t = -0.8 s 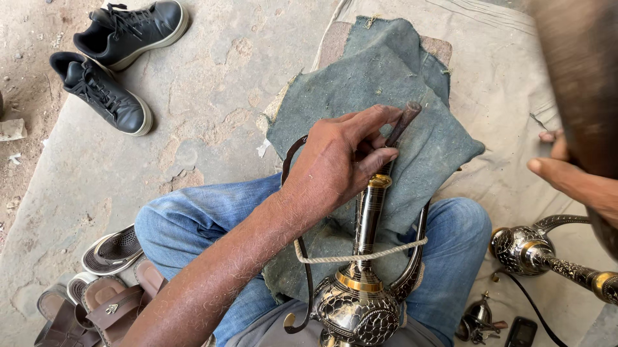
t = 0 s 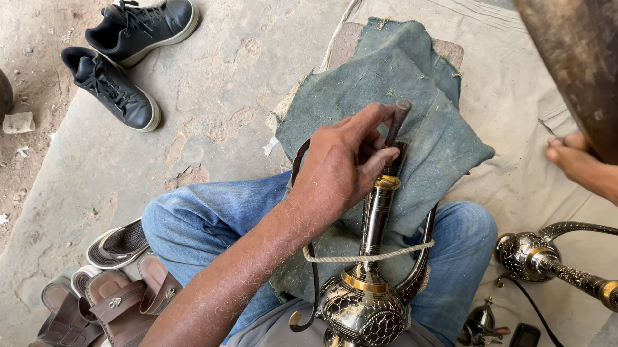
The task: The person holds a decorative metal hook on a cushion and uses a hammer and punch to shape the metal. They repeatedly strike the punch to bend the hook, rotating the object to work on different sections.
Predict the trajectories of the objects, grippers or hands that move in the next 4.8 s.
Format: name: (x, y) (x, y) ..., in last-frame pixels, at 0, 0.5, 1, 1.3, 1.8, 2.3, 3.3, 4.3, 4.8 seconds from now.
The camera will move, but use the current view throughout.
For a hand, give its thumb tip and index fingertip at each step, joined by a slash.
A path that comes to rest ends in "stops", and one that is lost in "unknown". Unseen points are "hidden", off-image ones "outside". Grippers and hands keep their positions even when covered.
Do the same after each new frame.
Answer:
wooden mallet stick: (577, 67) (517, 122) (524, 116) (531, 96) (569, 88) outside (545, 118) (541, 90) (537, 89)
metal punch: (395, 125) (389, 126) (385, 123) (386, 128) (383, 107) (439, 101) (425, 104) (411, 104) (404, 105)
left hand: (396, 157)/(396, 113) (391, 152)/(388, 109) (390, 152)/(380, 111) (389, 154)/(382, 117) (392, 131)/(386, 89) (423, 129)/(438, 88) (417, 131)/(427, 89) (407, 131)/(406, 100) (405, 128)/(399, 101)
right hand: (552, 167)/(553, 130) (546, 161)/(553, 119) (549, 158)/(560, 110) (546, 149)/(561, 96) (542, 161)/(550, 95) (552, 168)/(546, 130) (562, 166)/(564, 108) (527, 133)/(512, 102) (533, 103)/(528, 80)

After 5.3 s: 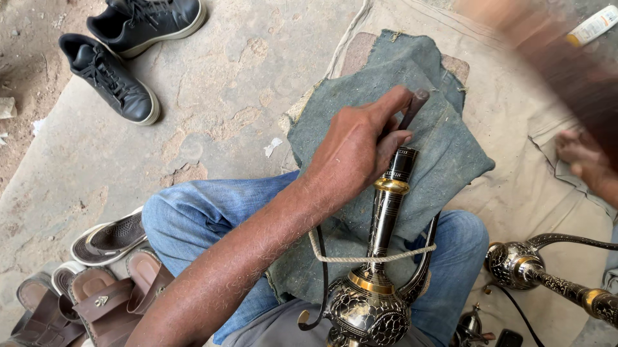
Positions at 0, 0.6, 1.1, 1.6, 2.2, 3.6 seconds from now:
wooden mallet stick: (565, 67) (616, 38) (559, 122) (493, 266) outside hidden
metal punch: (410, 113) (411, 111) (411, 117) (296, 114) (381, 130) (398, 130)
left hand: (409, 134)/(408, 108) (411, 135)/(406, 109) (415, 132)/(417, 101) (308, 130)/(304, 117) (393, 151)/(393, 122) (406, 156)/(402, 124)
right hand: (540, 117)/(541, 98) (561, 158)/(567, 143) (551, 177)/(562, 166) (471, 268)/(478, 260) (550, 234)/(569, 203) unknown

